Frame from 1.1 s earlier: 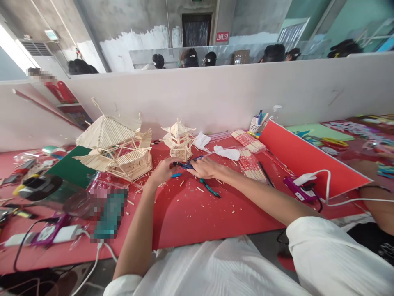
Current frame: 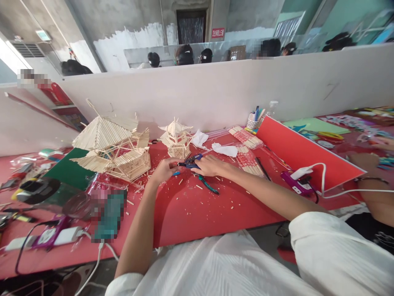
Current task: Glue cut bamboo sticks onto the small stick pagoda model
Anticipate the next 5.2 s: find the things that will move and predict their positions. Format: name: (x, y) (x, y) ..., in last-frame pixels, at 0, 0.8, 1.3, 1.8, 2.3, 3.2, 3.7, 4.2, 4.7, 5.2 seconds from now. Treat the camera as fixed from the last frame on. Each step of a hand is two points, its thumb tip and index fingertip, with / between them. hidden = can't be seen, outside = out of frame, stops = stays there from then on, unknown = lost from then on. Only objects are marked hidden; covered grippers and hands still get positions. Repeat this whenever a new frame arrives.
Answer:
blue long-handled cutters: (193, 164) (225, 160) (228, 159) stops
short cut bamboo stick: (179, 164) (183, 162) (185, 161) (180, 156) (173, 151) (187, 140) (187, 142) (186, 144) (182, 145) (173, 143)
left hand: (182, 168)/(185, 163) (185, 171)/(187, 171) (185, 165)/(182, 165) (179, 155)/(177, 159) (172, 152)/(170, 155) (184, 142)/(183, 146) (182, 145)/(185, 144) (178, 148)/(181, 146) (176, 149)/(182, 146) (167, 147)/(170, 144)
right hand: (192, 170)/(198, 166) (222, 162)/(230, 157) (200, 161)/(199, 157) (183, 155)/(184, 157) (178, 147)/(177, 150) (188, 140)/(186, 143) (187, 140)/(188, 143) (187, 142)/(187, 146) (184, 144)/(183, 146) (178, 142)/(177, 144)

